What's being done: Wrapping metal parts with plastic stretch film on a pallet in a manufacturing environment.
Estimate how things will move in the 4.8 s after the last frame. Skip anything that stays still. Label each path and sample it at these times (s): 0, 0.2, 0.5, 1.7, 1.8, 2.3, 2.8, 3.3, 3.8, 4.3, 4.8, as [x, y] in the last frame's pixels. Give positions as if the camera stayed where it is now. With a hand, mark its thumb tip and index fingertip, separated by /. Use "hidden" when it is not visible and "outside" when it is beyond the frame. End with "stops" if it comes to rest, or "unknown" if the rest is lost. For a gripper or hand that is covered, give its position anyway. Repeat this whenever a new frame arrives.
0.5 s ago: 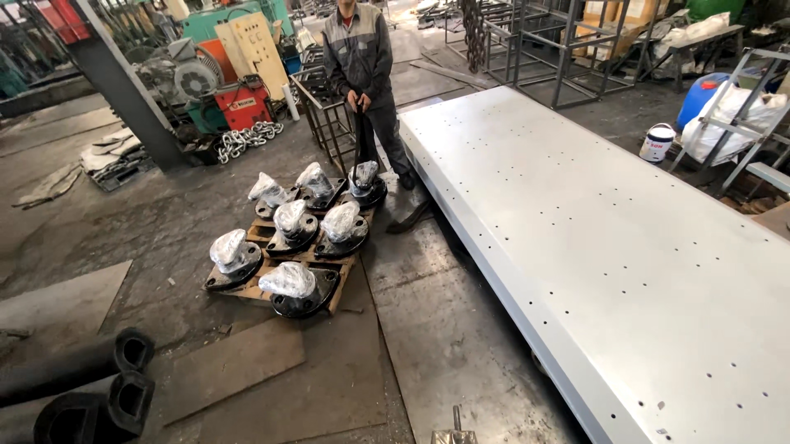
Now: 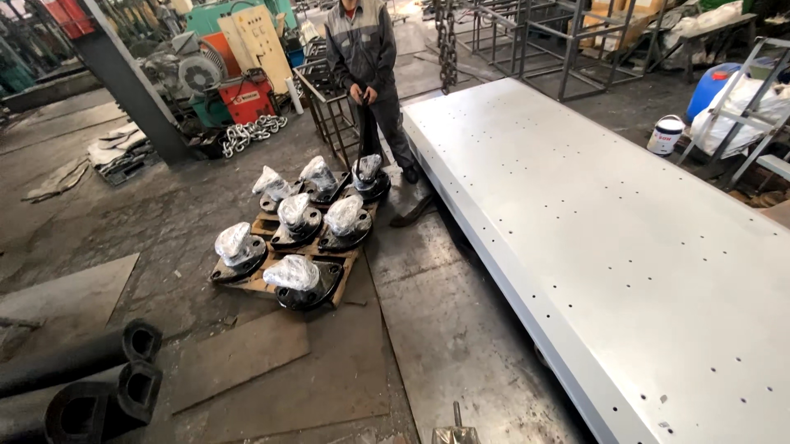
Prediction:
plastic-covered crane remote control: hidden hidden outside outside outside outside outside [398, 414] [434, 365] [416, 306] [382, 265]

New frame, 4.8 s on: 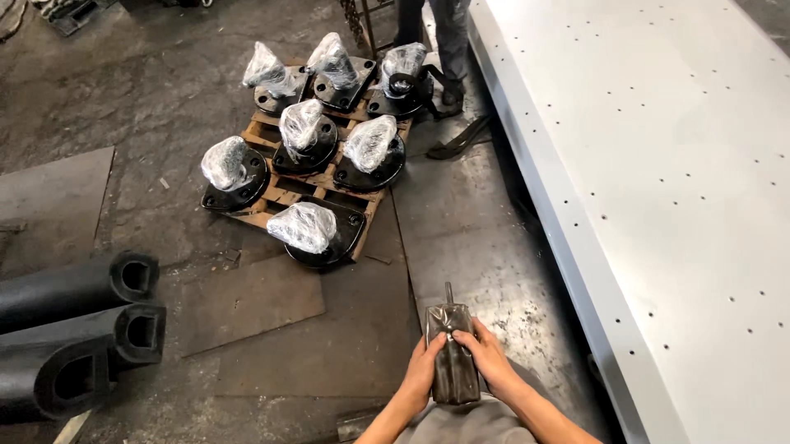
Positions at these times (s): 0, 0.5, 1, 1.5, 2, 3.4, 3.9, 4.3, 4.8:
plastic-covered crane remote control: [452, 353] [438, 282] [450, 241] [461, 233] [487, 224] [464, 186] [438, 176] [444, 162] [461, 151]
left hand: [440, 336]/[447, 330] [423, 267]/[430, 264] [436, 225]/[442, 226] [450, 215]/[453, 218] [472, 209]/[477, 216] [455, 178]/[456, 181] [431, 169]/[433, 172] [437, 157]/[437, 160] [453, 146]/[453, 149]
right hand: [460, 332]/[468, 319] [439, 261]/[442, 254] [452, 219]/[456, 216] [464, 212]/[473, 212] [489, 199]/[485, 202] [466, 164]/[467, 172] [441, 157]/[442, 159] [445, 140]/[444, 143] [461, 129]/[460, 133]

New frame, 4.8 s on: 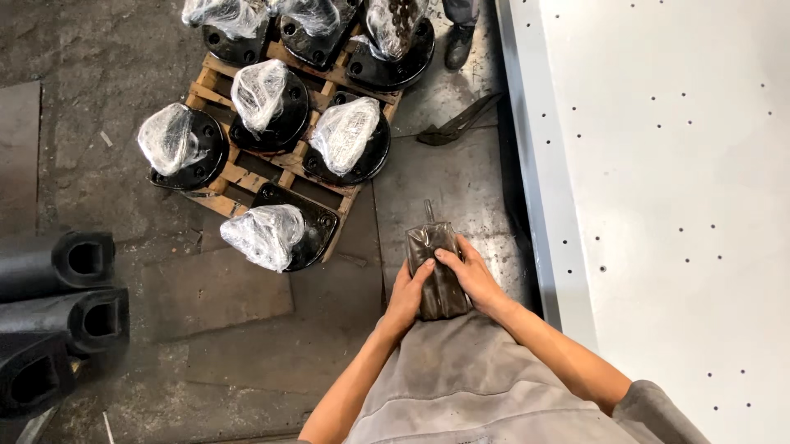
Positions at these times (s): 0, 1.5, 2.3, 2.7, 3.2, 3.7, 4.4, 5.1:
plastic-covered crane remote control: [438, 270] [469, 266] stops
left hand: [428, 262]/[431, 251] [470, 265]/[456, 244] [468, 264]/[458, 246] [467, 264]/[457, 245] [470, 270]/[459, 247] [472, 270]/[460, 246] [461, 269]/[452, 244] [438, 262]/[442, 251]
right hand: [440, 251]/[442, 237] [476, 226]/[467, 231] [466, 231]/[455, 231] [467, 231]/[455, 231] [470, 232]/[458, 233] [472, 231]/[460, 232] stops

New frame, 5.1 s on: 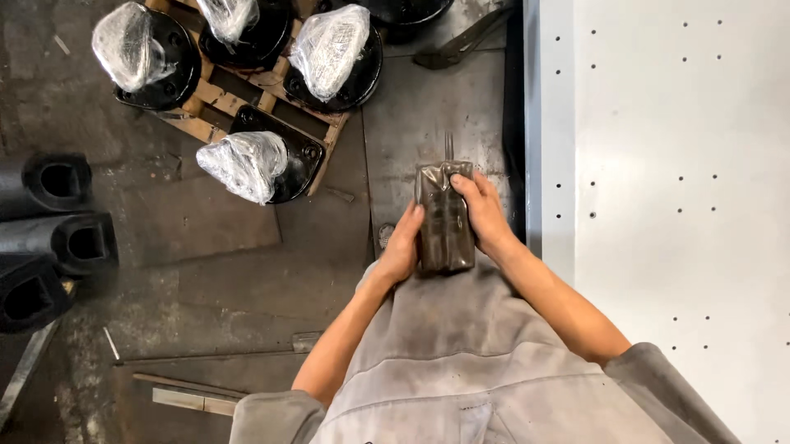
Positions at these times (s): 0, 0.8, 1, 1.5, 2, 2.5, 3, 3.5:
plastic-covered crane remote control: [444, 217] [459, 205] [469, 198] [471, 164] [432, 91] [429, 33] outside outside
left hand: [417, 210]/[424, 197] [456, 198]/[454, 179] [465, 193]/[463, 175] [468, 156]/[462, 135] [426, 79]/[425, 63] [424, 20]/[418, 9] outside outside
right hand: [458, 179]/[450, 176] [474, 164]/[462, 159] [483, 158]/[470, 155] [483, 124]/[471, 124] [445, 47]/[436, 50] outside outside outside

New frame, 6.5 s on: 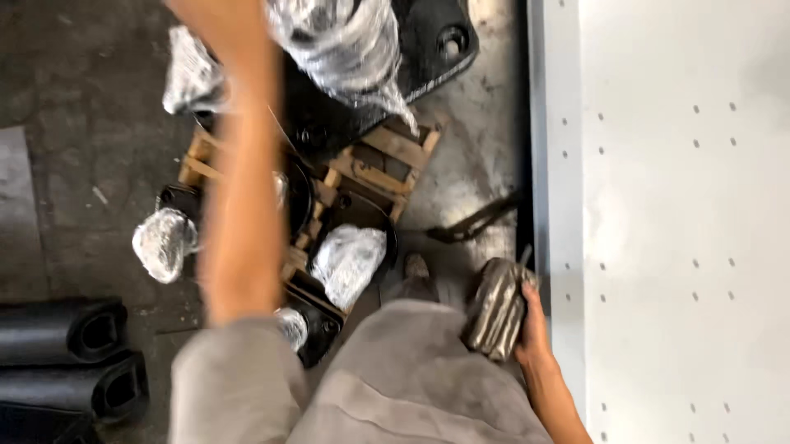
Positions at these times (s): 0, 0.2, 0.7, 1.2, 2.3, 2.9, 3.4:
plastic-covered crane remote control: [496, 310] [511, 284] [622, 211] [629, 207] [637, 206] stops
black metal bollard with wrapped top: [355, 59] [330, 53] [287, 72] [284, 72] outside [378, 12] [397, 56]
left hand: outside [372, 83]/[298, 77] [372, 37]/[300, 74] [388, 32]/[322, 74] [386, 142]/[361, 134] [145, 168]/[123, 162] [77, 78]/[92, 84]
right hand: [526, 283]/[507, 278] [535, 261]/[516, 261] [626, 198]/[633, 201] [618, 211]/[643, 206] [563, 176]/[561, 174] [332, 107]/[315, 60] unknown

